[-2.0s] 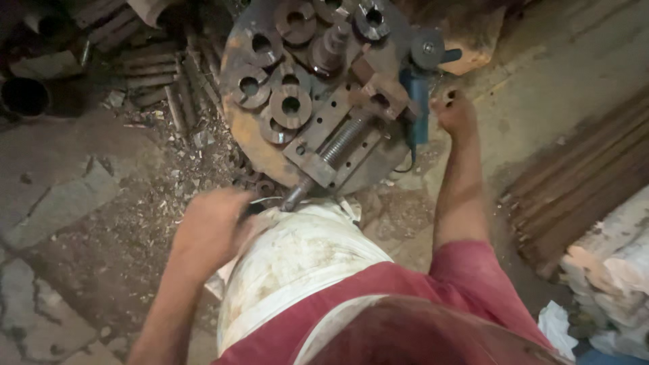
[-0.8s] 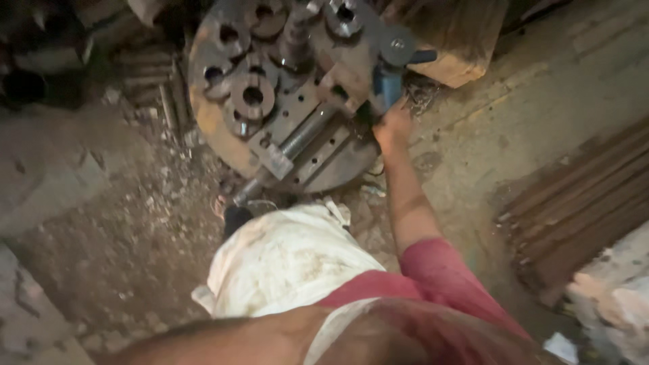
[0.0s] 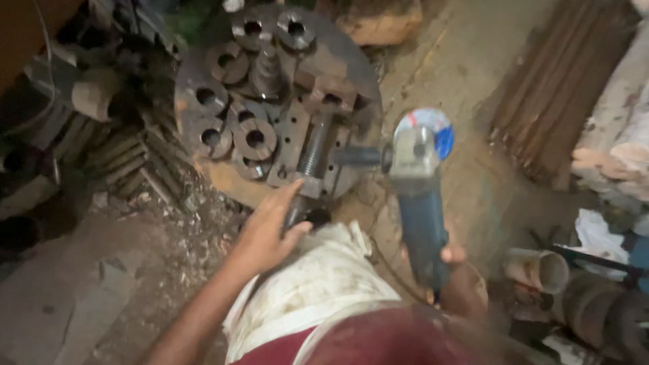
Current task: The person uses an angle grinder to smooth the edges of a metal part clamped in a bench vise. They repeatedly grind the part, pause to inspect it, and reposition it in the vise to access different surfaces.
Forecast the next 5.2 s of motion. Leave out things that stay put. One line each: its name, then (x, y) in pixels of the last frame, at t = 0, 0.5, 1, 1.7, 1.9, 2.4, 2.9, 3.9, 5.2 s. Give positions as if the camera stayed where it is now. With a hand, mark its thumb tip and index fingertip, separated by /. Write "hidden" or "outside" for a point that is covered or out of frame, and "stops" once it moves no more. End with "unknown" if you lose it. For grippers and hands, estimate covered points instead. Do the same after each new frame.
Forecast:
blue angle grinder: (420, 201) (379, 238) (358, 203) (344, 175) (344, 168) (343, 157) (345, 157) (356, 163) (346, 158)
left hand: (307, 225)/(296, 179) (318, 242)/(319, 225) (318, 218)/(310, 211) (294, 168)/(292, 159) (299, 159)/(295, 146) (306, 145)/(296, 130) (308, 141)/(300, 129) (327, 145)/(312, 128) (307, 143)/(299, 132)
right hand: (447, 252)/(412, 221) (418, 275)/(385, 255) (382, 236)/(377, 228) (333, 227)/(371, 207) (331, 217)/(366, 189) (334, 215)/(364, 182) (340, 214)/(374, 179) (357, 227)/(389, 192) (348, 213)/(371, 183)

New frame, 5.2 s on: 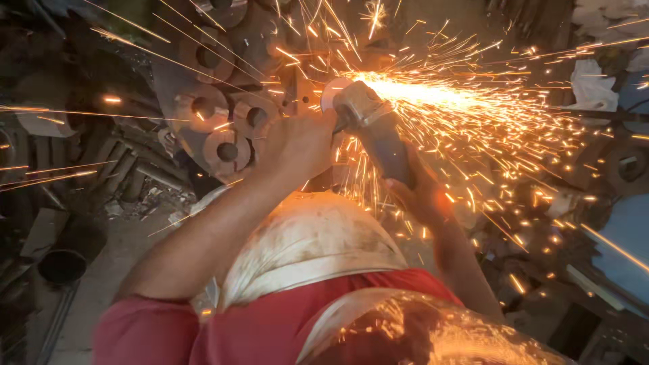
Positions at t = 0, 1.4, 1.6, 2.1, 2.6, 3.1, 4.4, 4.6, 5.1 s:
right hand: (391, 185)/(403, 146) (391, 180)/(409, 139) (392, 183)/(409, 142) (391, 176)/(410, 134) (392, 181)/(406, 138) (388, 179)/(405, 136) (391, 181)/(401, 141) (382, 179)/(385, 163) (383, 178)/(401, 132)

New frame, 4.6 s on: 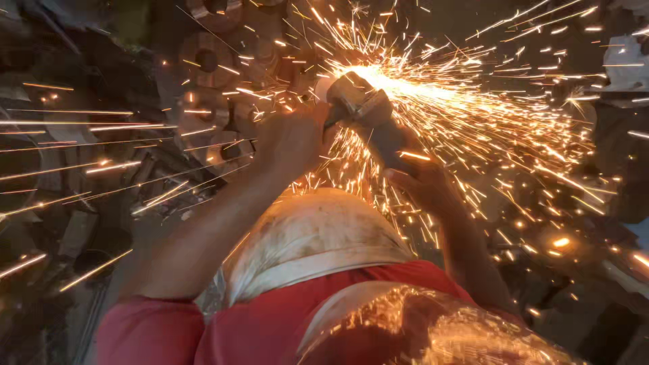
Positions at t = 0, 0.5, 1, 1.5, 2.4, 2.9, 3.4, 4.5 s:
blue angle grinder: (376, 120) (376, 120) (377, 123) (377, 120) (388, 131) (378, 120) stops
left hand: (336, 128)/(318, 119) (338, 132)/(319, 120) (334, 131)/(319, 117) (339, 130)/(320, 120) (351, 144)/(333, 132) (342, 134)/(324, 122) (345, 132)/(329, 121) (341, 130)/(322, 123)
right hand: (386, 175)/(390, 159) (386, 174)/(405, 126) (391, 175)/(403, 130) (396, 176)/(409, 134) (395, 185)/(415, 138) (386, 170)/(405, 117) (389, 171)/(405, 133) (381, 163)/(403, 113)

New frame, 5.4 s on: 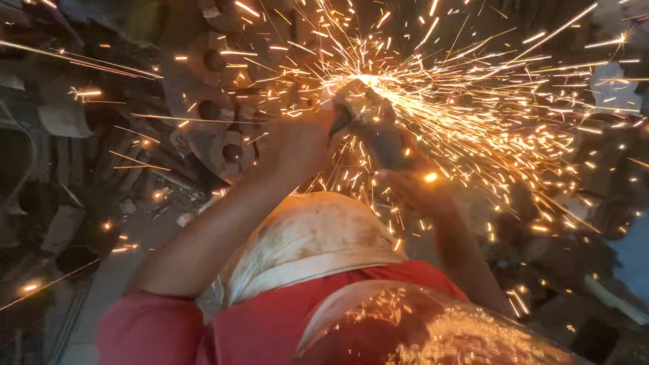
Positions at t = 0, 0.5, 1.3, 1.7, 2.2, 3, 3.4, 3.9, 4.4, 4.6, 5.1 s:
blue angle grinder: (377, 126) (381, 126) (386, 138) (377, 127) (376, 127) (371, 126) (371, 126) (378, 129) (375, 125) stops
left hand: (336, 138)/(327, 122) (342, 137)/(332, 119) (350, 147)/(332, 135) (344, 139)/(327, 122) (341, 137)/(331, 112) (339, 136)/(322, 122) (325, 141)/(320, 95) (341, 136)/(327, 117) (340, 134)/(327, 121) (327, 136)/(319, 101) (346, 130)/(326, 118)
right hand: (382, 175)/(397, 131) (384, 175)/(399, 133) (389, 184)/(413, 141) (382, 177)/(403, 133) (378, 177)/(404, 132) (374, 174)/(398, 127) (375, 172)/(396, 124) (378, 173)/(401, 126) (379, 171)/(389, 129) (376, 172)/(385, 151) (380, 175)/(397, 130)

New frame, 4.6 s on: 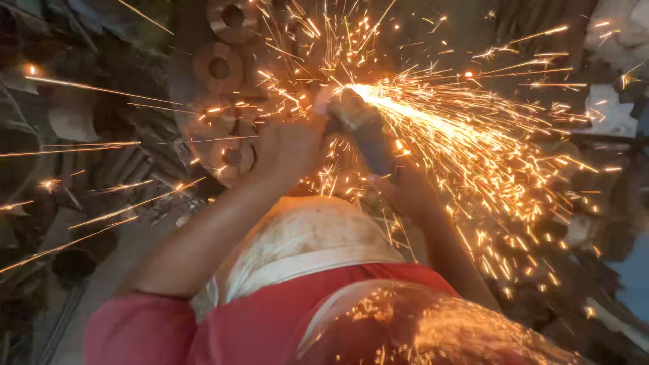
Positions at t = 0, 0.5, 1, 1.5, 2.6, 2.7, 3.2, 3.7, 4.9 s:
blue angle grinder: (366, 130) (368, 134) (377, 150) (374, 138) (371, 137) (372, 135) (372, 135) (371, 135) (376, 139)
left hand: (324, 143)/(318, 110) (342, 137)/(323, 126) (345, 156)/(326, 138) (340, 144)/(323, 132) (346, 138)/(325, 127) (342, 139)/(328, 120) (342, 138)/(323, 128) (339, 135)/(322, 124) (343, 140)/(325, 129)
right hand: (371, 180)/(380, 160) (375, 183)/(392, 140) (377, 198)/(401, 154) (376, 185)/(401, 143) (376, 181)/(397, 142) (374, 182)/(393, 139) (375, 183)/(394, 144) (371, 179)/(392, 138) (382, 168)/(395, 135)

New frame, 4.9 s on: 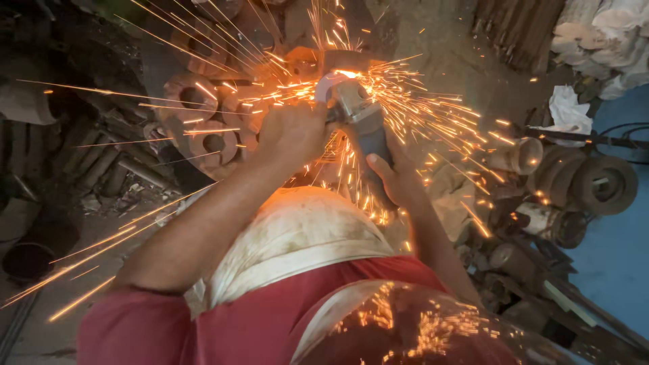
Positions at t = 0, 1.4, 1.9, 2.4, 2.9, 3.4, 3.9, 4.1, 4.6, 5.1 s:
blue angle grinder: (366, 128) (363, 126) (357, 126) (364, 127) (382, 138) (367, 136) (365, 130) stops
left hand: (332, 128)/(314, 117) (328, 123)/(311, 114) (320, 124)/(301, 118) (325, 124)/(307, 119) (347, 137)/(330, 126) (332, 126)/(314, 118) (331, 128)/(315, 113) (325, 133)/(313, 130) (322, 129)/(308, 113) (328, 126)/(311, 119)
right hand: (371, 158)/(384, 124) (373, 153)/(387, 119) (363, 152)/(378, 115) (372, 155)/(381, 123) (389, 163)/(398, 140) (370, 156)/(382, 121) (369, 158)/(381, 125) (371, 161)/(386, 127) (367, 158)/(379, 122) (368, 155)/(378, 124)

